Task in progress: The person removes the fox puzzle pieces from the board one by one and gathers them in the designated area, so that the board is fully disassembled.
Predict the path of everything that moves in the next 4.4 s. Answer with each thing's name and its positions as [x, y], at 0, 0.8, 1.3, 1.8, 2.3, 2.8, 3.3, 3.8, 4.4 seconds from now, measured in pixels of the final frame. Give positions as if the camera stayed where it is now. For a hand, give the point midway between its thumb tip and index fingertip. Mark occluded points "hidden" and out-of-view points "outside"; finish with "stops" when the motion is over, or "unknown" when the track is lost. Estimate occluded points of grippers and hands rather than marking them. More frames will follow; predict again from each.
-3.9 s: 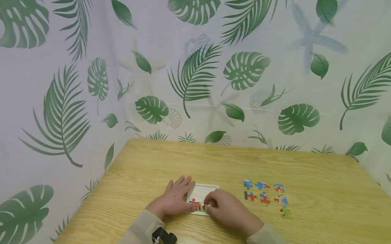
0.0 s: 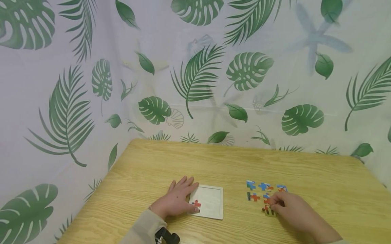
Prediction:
right hand: [271, 199] [271, 202] [271, 201] [264, 198] [249, 196] [229, 195] [208, 196] [203, 197] [203, 197]

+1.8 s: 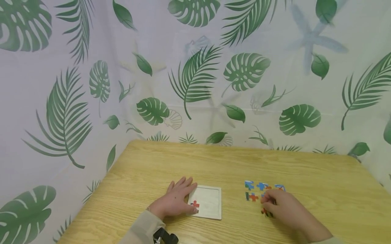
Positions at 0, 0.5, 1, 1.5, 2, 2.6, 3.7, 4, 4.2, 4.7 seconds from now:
red and green corner puzzle piece: [194, 205] [194, 205] [194, 205] [194, 205] [194, 205] [196, 206] [197, 207] [201, 207] [207, 207] [232, 209]
right hand: [263, 198] [247, 196] [227, 195] [206, 196] [202, 197] [201, 197] [204, 195] [208, 193] [212, 193] [235, 196]

